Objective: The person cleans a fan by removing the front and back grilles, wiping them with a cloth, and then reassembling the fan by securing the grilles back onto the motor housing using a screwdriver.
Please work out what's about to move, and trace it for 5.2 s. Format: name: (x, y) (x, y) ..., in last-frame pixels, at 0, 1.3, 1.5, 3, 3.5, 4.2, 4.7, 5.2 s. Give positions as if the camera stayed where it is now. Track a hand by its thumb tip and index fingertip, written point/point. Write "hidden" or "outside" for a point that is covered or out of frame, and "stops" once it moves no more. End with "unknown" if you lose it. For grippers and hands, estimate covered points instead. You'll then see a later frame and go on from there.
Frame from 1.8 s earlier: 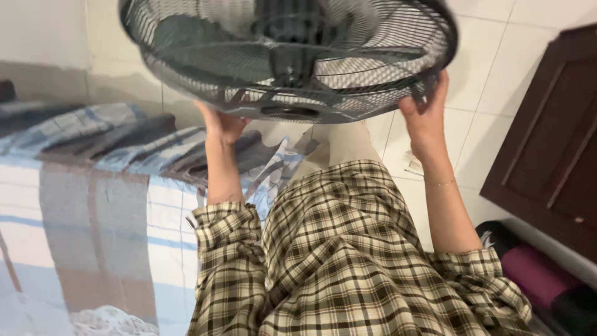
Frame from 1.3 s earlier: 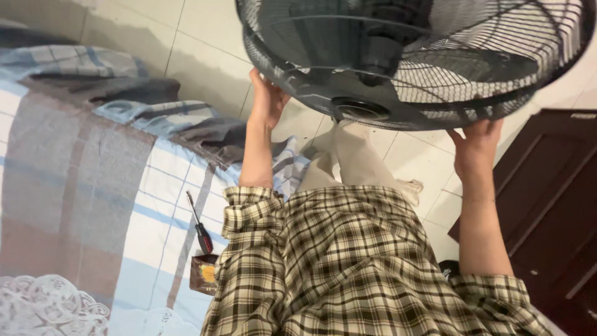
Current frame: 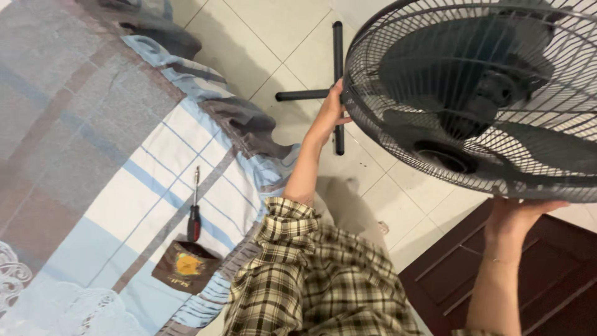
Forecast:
black wire front fan grille: (466, 131) hidden hidden hidden hidden (423, 253) (440, 281) (450, 328)
black plastic grille retaining ring: (485, 89) (393, 101) (394, 102) (372, 103) (381, 96) (383, 75) (508, 131) (540, 256)
left hand: (336, 84)/(344, 79) (352, 108)/(350, 82) (353, 110)/(350, 85) (359, 117)/(352, 93) (353, 100)/(353, 90) (320, 84)/(328, 78) (514, 61)/(508, 47) outside

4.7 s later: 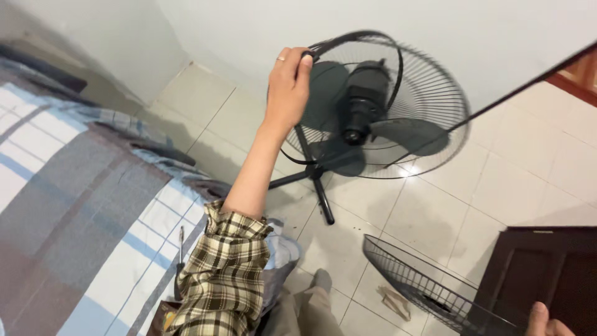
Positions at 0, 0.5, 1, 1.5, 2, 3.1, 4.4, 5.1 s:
black wire front fan grille: (443, 294) (457, 329) outside outside outside outside (437, 207) (425, 175)
black plastic grille retaining ring: (343, 98) (417, 172) (505, 234) (539, 223) (508, 222) (470, 226) (381, 114) (378, 102)
left hand: (309, 58)/(309, 56) (465, 161)/(463, 152) (402, 135)/(412, 144) (297, 121)/(321, 122) (283, 134)/(307, 128) (328, 142)/(321, 150) (334, 41)/(330, 35) (324, 42)/(330, 34)
right hand: (536, 287)/(526, 309) outside outside outside outside outside (483, 138)/(487, 136) (467, 118)/(476, 119)

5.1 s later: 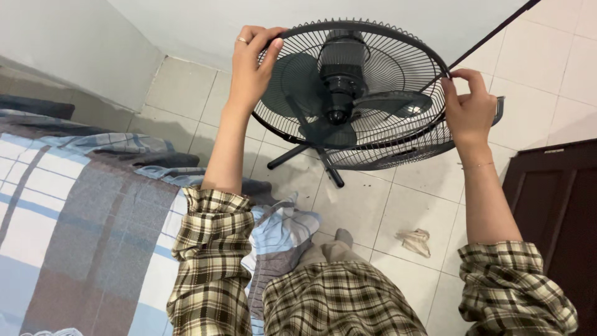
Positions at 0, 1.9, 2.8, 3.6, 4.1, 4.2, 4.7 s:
black wire front fan grille: (410, 145) (416, 149) (411, 152) (399, 154) (396, 157) (396, 159) (403, 189)
right hand: (443, 81)/(453, 79) (438, 111)/(445, 108) (439, 113)/(444, 112) (440, 114)/(444, 111) (437, 118)/(447, 107) (436, 121)/(455, 102) (463, 147)/(490, 136)

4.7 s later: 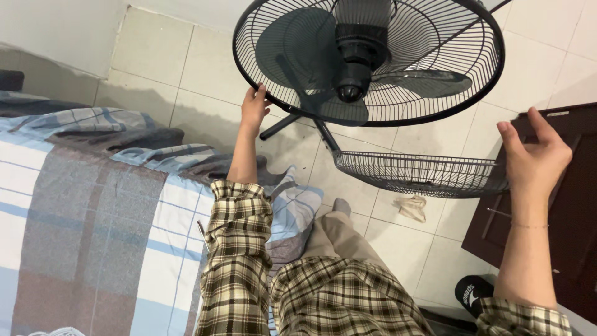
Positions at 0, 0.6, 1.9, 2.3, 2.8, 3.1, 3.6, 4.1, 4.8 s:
black wire front fan grille: (424, 175) (449, 202) (355, 125) (355, 112) (358, 91) (362, 84) (368, 77) (368, 76) (351, 146)
left hand: (262, 87)/(263, 87) (357, 175)/(355, 167) (238, 72)/(216, 53) (274, 88)/(222, 37) (266, 67)/(227, 19) (264, 62)/(234, 14) (264, 61)/(237, 11) (264, 61)/(235, 17) (229, 155)/(203, 117)
right hand: (501, 130)/(534, 116) (539, 147)/(566, 136) (404, 183)/(465, 139) (407, 168)/(467, 126) (405, 153)/(478, 115) (409, 145)/(482, 106) (414, 138)/(486, 99) (410, 136)/(486, 99) (410, 198)/(492, 146)

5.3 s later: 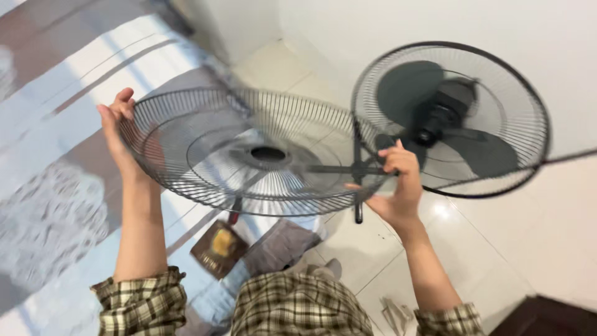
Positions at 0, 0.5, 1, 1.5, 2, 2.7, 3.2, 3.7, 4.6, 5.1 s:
black wire front fan grille: (261, 152) (170, 150) (173, 160) (171, 159) (238, 187) (384, 324) (394, 303) (445, 293) outside outside
crumpled beige cloth: (396, 315) (396, 315) (396, 315) (396, 315) (396, 315) (396, 315) (396, 315) outside (452, 264) (519, 251)
left hand: (102, 105)/(132, 112) (122, 219)/(116, 201) (163, 230)/(149, 218) (166, 232)/(153, 213) (171, 276)/(178, 232) outside/(330, 310) outside/(348, 306) (392, 332)/(390, 289) outside/(419, 318) outside
right hand: (349, 183)/(386, 166) (232, 150)/(241, 141) (231, 206)/(247, 210) (241, 195)/(251, 203) (351, 196)/(329, 180) outside outside outside outside outside

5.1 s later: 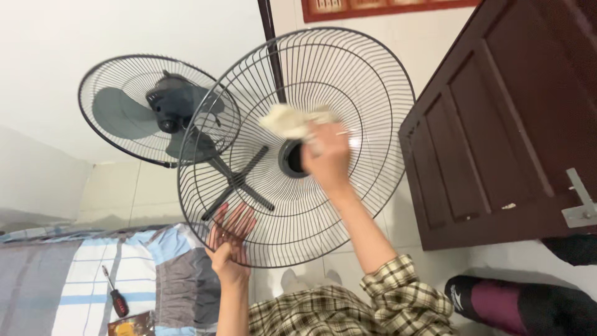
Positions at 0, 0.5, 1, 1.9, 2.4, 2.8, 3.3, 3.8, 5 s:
black wire front fan grille: (297, 152) (303, 136) (324, 135) (313, 125) (291, 121) (290, 120) (290, 136) (293, 144) (280, 149)
crumpled beige cloth: (297, 121) (255, 136) (253, 109) (294, 73) (338, 109) (256, 155) (289, 146) (289, 150) (281, 176)
left hand: (233, 245)/(226, 208) (224, 248)/(220, 201) (229, 241)/(227, 195) (226, 234)/(220, 190) (216, 233)/(208, 190) (221, 232)/(214, 190) (220, 245)/(210, 200) (225, 242)/(218, 204) (224, 243)/(215, 210)
right hand: (312, 140)/(314, 122) (271, 144)/(261, 130) (268, 131)/(259, 111) (303, 99)/(298, 79) (348, 123)/(350, 104) (280, 161)/(280, 157) (301, 155)/(293, 138) (306, 153)/(298, 137) (306, 155)/(295, 158)

